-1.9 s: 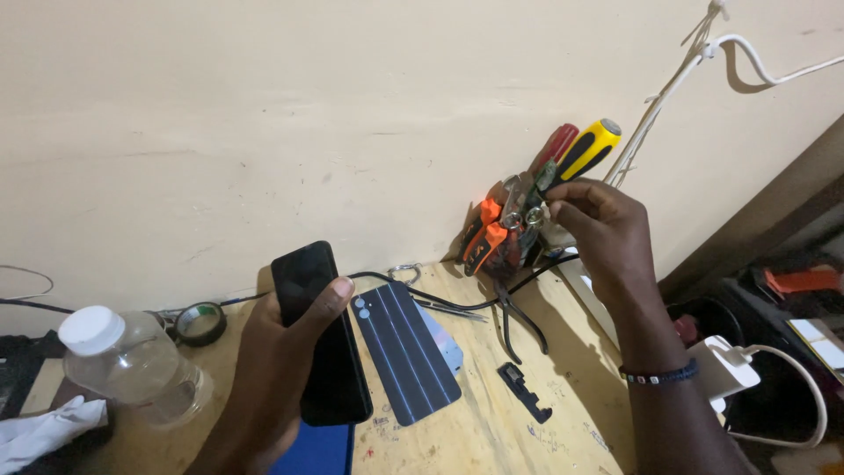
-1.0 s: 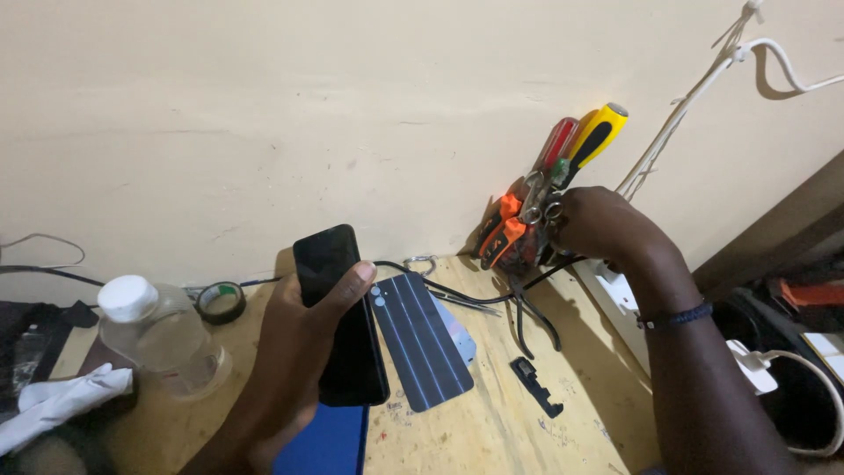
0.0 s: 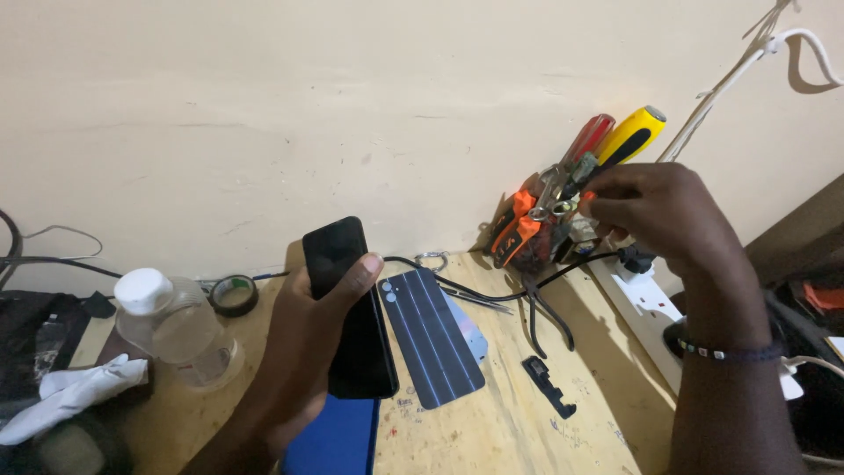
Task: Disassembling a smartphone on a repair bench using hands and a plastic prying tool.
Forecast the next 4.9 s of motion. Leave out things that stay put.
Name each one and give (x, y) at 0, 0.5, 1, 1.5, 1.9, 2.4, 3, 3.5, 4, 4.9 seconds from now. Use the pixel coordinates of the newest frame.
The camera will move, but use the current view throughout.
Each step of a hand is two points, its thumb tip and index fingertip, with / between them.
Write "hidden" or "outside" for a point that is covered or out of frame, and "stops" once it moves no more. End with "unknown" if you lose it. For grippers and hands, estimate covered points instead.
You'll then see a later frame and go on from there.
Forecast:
black smartphone: (351, 309) (352, 311) (327, 310) (316, 310) (310, 312) (308, 316) (318, 320) (339, 323) (351, 316) (360, 337)
orange plastic prying tool: (588, 198) (442, 279) (428, 332) (422, 334) (420, 342) (412, 359) (409, 346) (414, 324) (425, 310) (421, 274)
left hand: (374, 260)/(364, 276) (363, 261)/(361, 296) (342, 266)/(348, 280) (335, 269)/(329, 259) (345, 277)/(320, 281) (346, 279)/(321, 284) (356, 285)/(334, 307) (347, 273)/(338, 303) (371, 304)/(355, 282) (404, 319)/(387, 270)
right hand: (590, 207)/(583, 203) (442, 261)/(438, 267) (396, 354)/(410, 339) (396, 355)/(403, 341) (395, 359)/(402, 345) (392, 368)/(389, 367) (384, 354)/(383, 356) (388, 328)/(387, 315) (400, 323)/(406, 307) (403, 298)/(403, 290)

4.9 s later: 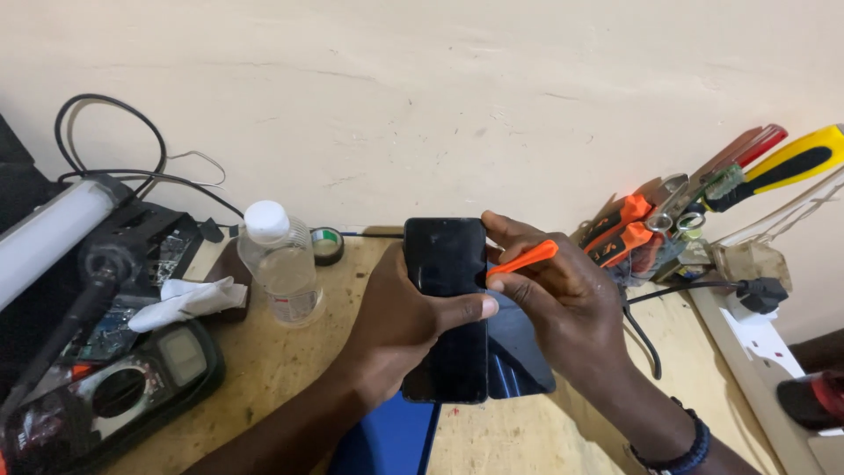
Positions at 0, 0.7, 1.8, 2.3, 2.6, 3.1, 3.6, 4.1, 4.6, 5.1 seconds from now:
black smartphone: (446, 310) (446, 323) (442, 305) (441, 310) (440, 312) (451, 319) (451, 327) (452, 327) (445, 317) (443, 316)
orange plastic prying tool: (522, 260) (536, 231) (531, 256) (527, 258) (521, 253) (527, 234) (535, 221) (545, 219) (546, 230) (536, 245)
left hand: (496, 301)/(482, 249) (498, 305)/(482, 247) (473, 263)/(463, 250) (470, 270)/(462, 241) (470, 271)/(457, 251) (479, 277)/(467, 241) (486, 287)/(477, 255) (490, 299)/(484, 251) (476, 277)/(478, 239) (477, 274)/(466, 251)
right hand: (498, 280)/(500, 272) (500, 251)/(508, 237) (506, 271)/(513, 254) (501, 275)/(505, 267) (497, 271)/(499, 260) (500, 251)/(507, 241) (514, 235)/(511, 226) (519, 232)/(523, 223) (522, 251)/(553, 198) (515, 261)/(541, 225)

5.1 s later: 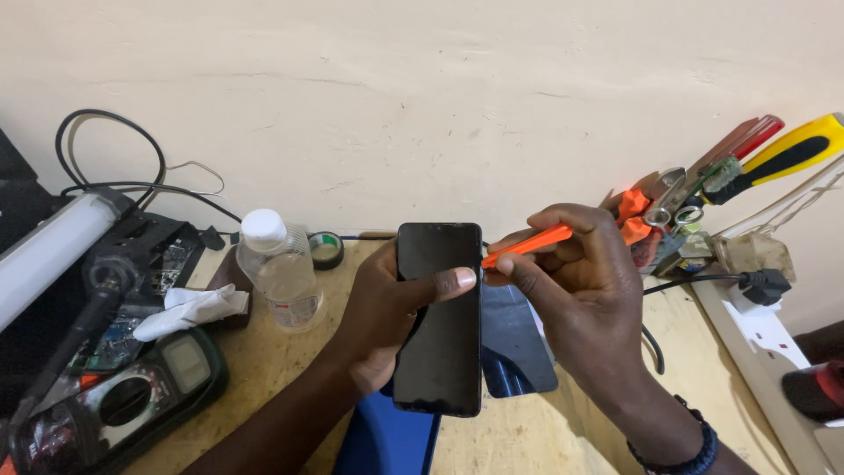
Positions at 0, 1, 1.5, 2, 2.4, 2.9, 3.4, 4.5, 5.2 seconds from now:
black smartphone: (438, 318) (442, 324) (440, 319) (447, 330) (444, 333) (441, 331) (455, 347) (444, 323) (431, 331)
orange plastic prying tool: (527, 245) (516, 255) (512, 256) (518, 229) (519, 230) (518, 227) (507, 215) (566, 254) (534, 261)
left hand: (470, 275)/(460, 253) (468, 281)/(458, 247) (466, 277)/(456, 248) (481, 287)/(463, 250) (484, 295)/(481, 267) (481, 298)/(481, 266) (501, 322)/(484, 279) (487, 327)/(471, 288) (478, 318)/(482, 272)
right hand: (507, 262)/(532, 225) (493, 270)/(512, 244) (497, 267)/(510, 241) (498, 241)/(518, 212) (498, 241)/(519, 217) (498, 242)/(518, 217) (493, 226)/(508, 211) (543, 272)/(559, 247) (518, 267)/(527, 256)

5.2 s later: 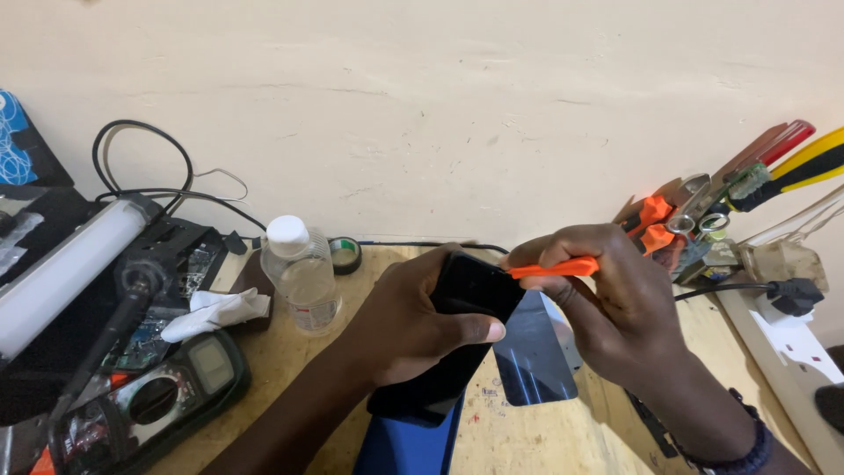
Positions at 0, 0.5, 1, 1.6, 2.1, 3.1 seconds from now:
black smartphone: (448, 338) (441, 356) (460, 354) (459, 339) (460, 346) (453, 364)
orange plastic prying tool: (553, 269) (500, 260) (526, 250) (543, 262) (519, 270) (497, 260)
left hand: (496, 325)/(499, 279) (490, 340)/(476, 317) (525, 370)/(495, 320) (505, 352)/(458, 294) (497, 364)/(461, 308) (503, 377)/(455, 322)
right hand: (536, 275)/(545, 264) (487, 268)/(483, 260) (511, 260)/(517, 250) (528, 275)/(529, 260) (509, 278)/(515, 275) (479, 275)/(479, 260)

